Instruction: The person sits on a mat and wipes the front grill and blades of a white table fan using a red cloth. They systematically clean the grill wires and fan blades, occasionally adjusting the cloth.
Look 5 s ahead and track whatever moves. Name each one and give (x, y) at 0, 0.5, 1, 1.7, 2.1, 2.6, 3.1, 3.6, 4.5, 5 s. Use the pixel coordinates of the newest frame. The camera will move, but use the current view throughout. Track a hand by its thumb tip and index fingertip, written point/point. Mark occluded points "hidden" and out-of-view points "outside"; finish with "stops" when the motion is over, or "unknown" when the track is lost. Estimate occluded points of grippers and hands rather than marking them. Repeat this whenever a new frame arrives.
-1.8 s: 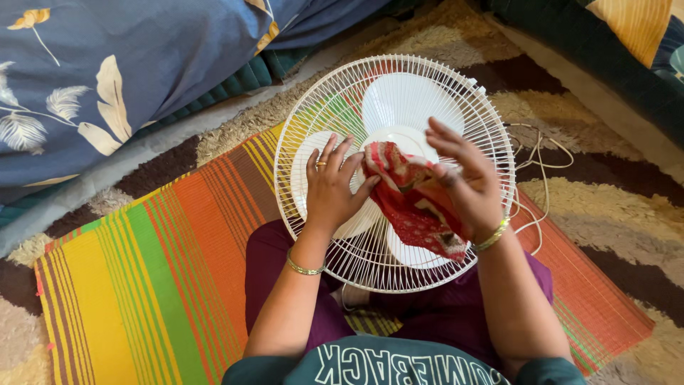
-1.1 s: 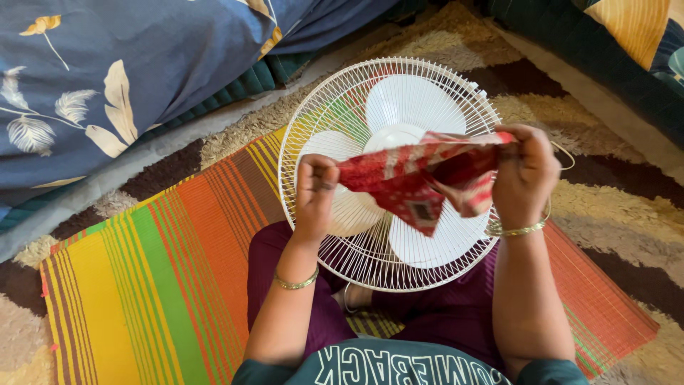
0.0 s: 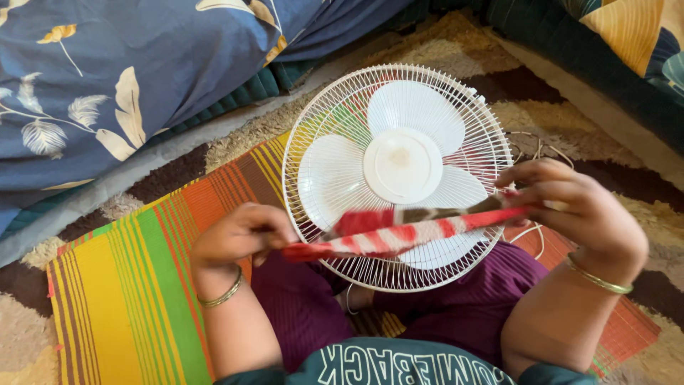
red patterned cloth: (404, 230) (399, 170) (414, 225) (402, 186) (405, 173) (402, 170) (403, 172) (397, 170) (347, 158) (348, 166)
left hand: (286, 242)/(293, 242) (284, 195)/(285, 191) (281, 168)/(284, 163) (286, 231)/(286, 223) (329, 141)/(322, 124) (395, 177)/(379, 144) (335, 154)/(304, 132) (457, 221)/(456, 184) (309, 160)/(308, 146) (305, 171)/(285, 144)
right hand: (523, 216)/(514, 200) (556, 174)/(555, 175) (555, 151)/(549, 145) (523, 206)/(510, 201) (503, 147)/(509, 135) (400, 174)/(412, 139) (506, 146)/(527, 140) (485, 162)/(500, 167) (395, 191)/(396, 167) (386, 200)/(387, 183)

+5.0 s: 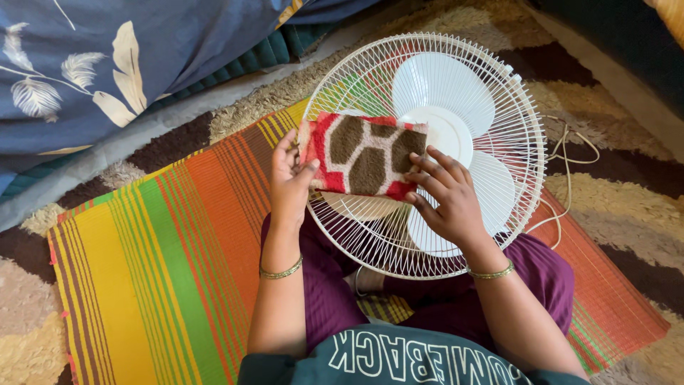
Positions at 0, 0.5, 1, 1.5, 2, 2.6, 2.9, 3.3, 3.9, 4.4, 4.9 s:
red patterned cloth: (366, 156) (388, 164) (408, 176) (405, 172) (404, 171) (408, 165) (401, 164) (417, 153) (500, 126) (448, 165) (516, 93)
white table fan: (423, 153) (423, 153) (423, 153) (423, 153) (423, 153) (423, 153) (423, 153) (423, 153) (422, 149) (426, 156) (426, 168)
left hand: (317, 159)/(295, 128) (415, 178)/(375, 143) (417, 212)/(421, 176) (394, 233)/(405, 201) (381, 186)/(378, 169) (362, 158)/(353, 127) (354, 170)/(337, 130) (396, 168)/(373, 129) (405, 167)/(380, 129) (403, 176)/(380, 136) (403, 181)/(381, 145)
right hand: (406, 196)/(409, 177) (441, 175)/(445, 174) (442, 197)/(444, 186) (461, 192)/(443, 171) (431, 192)/(436, 183) (442, 171)/(454, 164) (377, 192)/(377, 159) (395, 171)/(402, 134) (500, 132)/(517, 109) (431, 179)/(447, 145) (512, 97)/(541, 78)

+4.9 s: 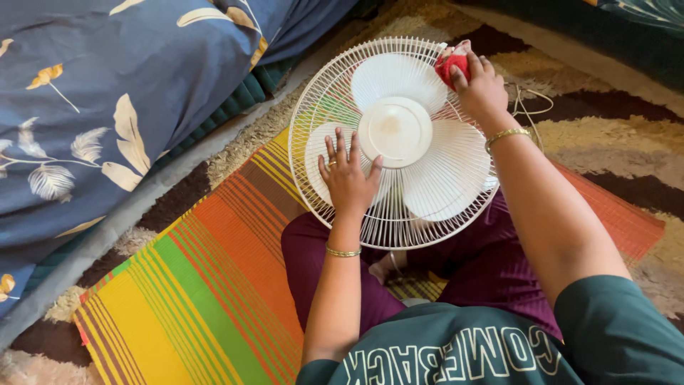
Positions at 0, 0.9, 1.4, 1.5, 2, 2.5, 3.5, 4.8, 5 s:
red patterned cloth: (454, 66) (493, 137) (438, 103) (405, 121) (446, 74) (466, 72) (417, 101) (420, 93) (404, 109)
white table fan: (395, 140) (380, 153) (372, 147) (376, 146) (380, 137) stops
left hand: (380, 156)/(354, 132) (338, 139)/(328, 113) (387, 136)/(358, 111) (390, 137)/(362, 110) (400, 130)/(375, 103) (398, 131)/(374, 103) (391, 145)/(365, 116) stops
right hand: (451, 69)/(471, 50) (490, 129)/(500, 138) (435, 117)/(444, 91) (407, 138)/(402, 111) (445, 77)/(452, 69) (463, 70)/(467, 72) (413, 108)/(418, 88) (416, 100)/(428, 78) (401, 117)/(409, 95)

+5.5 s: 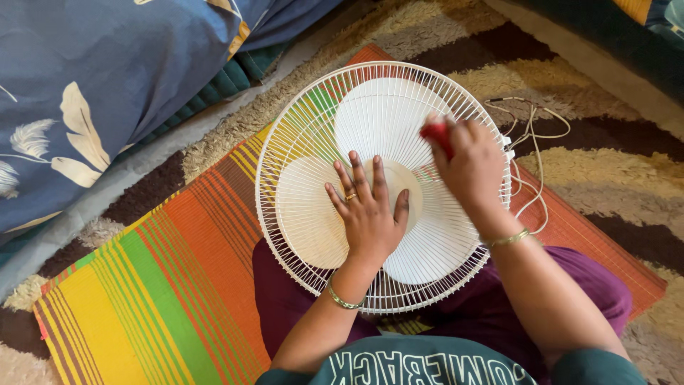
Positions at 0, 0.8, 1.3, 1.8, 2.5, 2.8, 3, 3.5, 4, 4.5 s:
red patterned cloth: (437, 136) (516, 150) (540, 132) (480, 128) (399, 178) (439, 143) (478, 123) (399, 178) (453, 134) (399, 174)
left hand: (405, 193)/(374, 157) (409, 194)/(389, 149) (412, 194)/(400, 150) (412, 203)/(395, 164) (404, 205)/(367, 161) (412, 202)/(368, 162) (410, 202)/(368, 162) (407, 207)/(368, 164) (414, 203)/(369, 164) (406, 206)/(368, 163)
right hand: (429, 141)/(448, 123) (499, 145)/(511, 139) (530, 130)/(533, 130) (465, 135)/(482, 127) (398, 187)/(402, 161) (434, 149)/(448, 133) (466, 126)/(487, 115) (402, 187)/(407, 161) (446, 140)/(463, 125) (398, 182)/(404, 161)

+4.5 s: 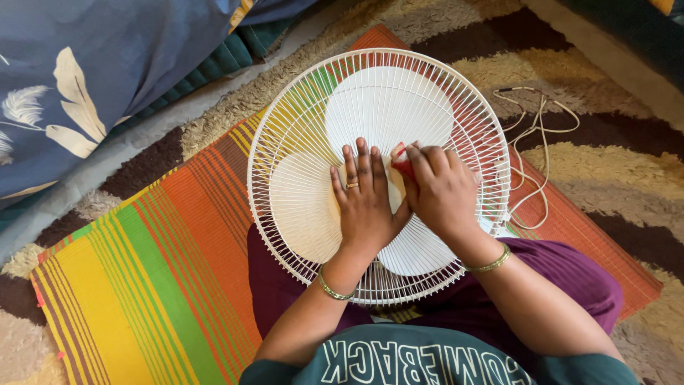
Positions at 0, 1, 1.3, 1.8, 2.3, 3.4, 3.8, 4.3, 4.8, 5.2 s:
red patterned cloth: (403, 161) (395, 167) (467, 108) (499, 113) (527, 144) (458, 135) (495, 123) (402, 168) (413, 150) (498, 115)
left hand: (408, 195)/(371, 150) (405, 195)/(367, 150) (412, 192)/(368, 151) (412, 193)/(369, 152) (410, 196)/(390, 147) (383, 182)/(391, 174) (382, 185)/(388, 178) (379, 181)/(366, 139) (370, 151)/(324, 121) (374, 153)/(327, 122)
right hand: (402, 170)/(409, 148) (397, 174)/(404, 151) (457, 112)/(480, 113) (486, 115)/(497, 101) (509, 132)/(508, 135) (445, 134)/(472, 139) (480, 111)/(499, 114) (397, 177)/(405, 154) (416, 162)/(420, 137) (483, 114)/(505, 104)

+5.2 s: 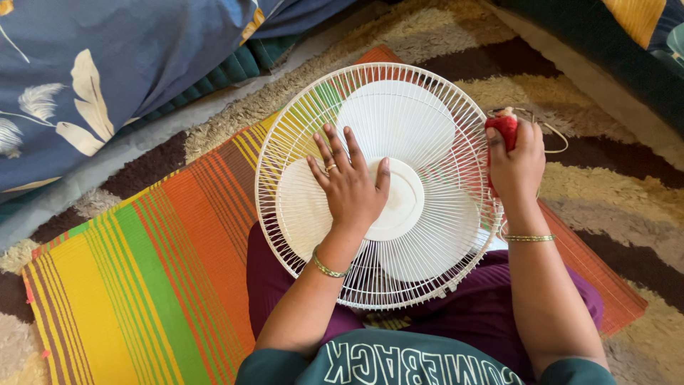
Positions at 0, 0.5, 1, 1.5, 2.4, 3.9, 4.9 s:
red patterned cloth: (502, 133) (413, 177) (455, 145) (431, 164) (498, 122) (378, 160) (455, 133)
white table fan: (381, 188) (381, 187) (381, 184) (381, 184) (376, 183) (382, 186) (409, 178)
left hand: (386, 161)/(343, 130) (386, 160)/(343, 128) (386, 162)/(344, 130) (385, 162)/(343, 130) (382, 168)/(343, 134) (366, 221)/(343, 183) (397, 180)/(379, 136)
right hand: (489, 131)/(509, 123) (409, 182)/(420, 158) (450, 147)/(467, 128) (426, 168)/(439, 148) (486, 115)/(497, 119) (366, 167)/(387, 127) (443, 138)/(461, 103)

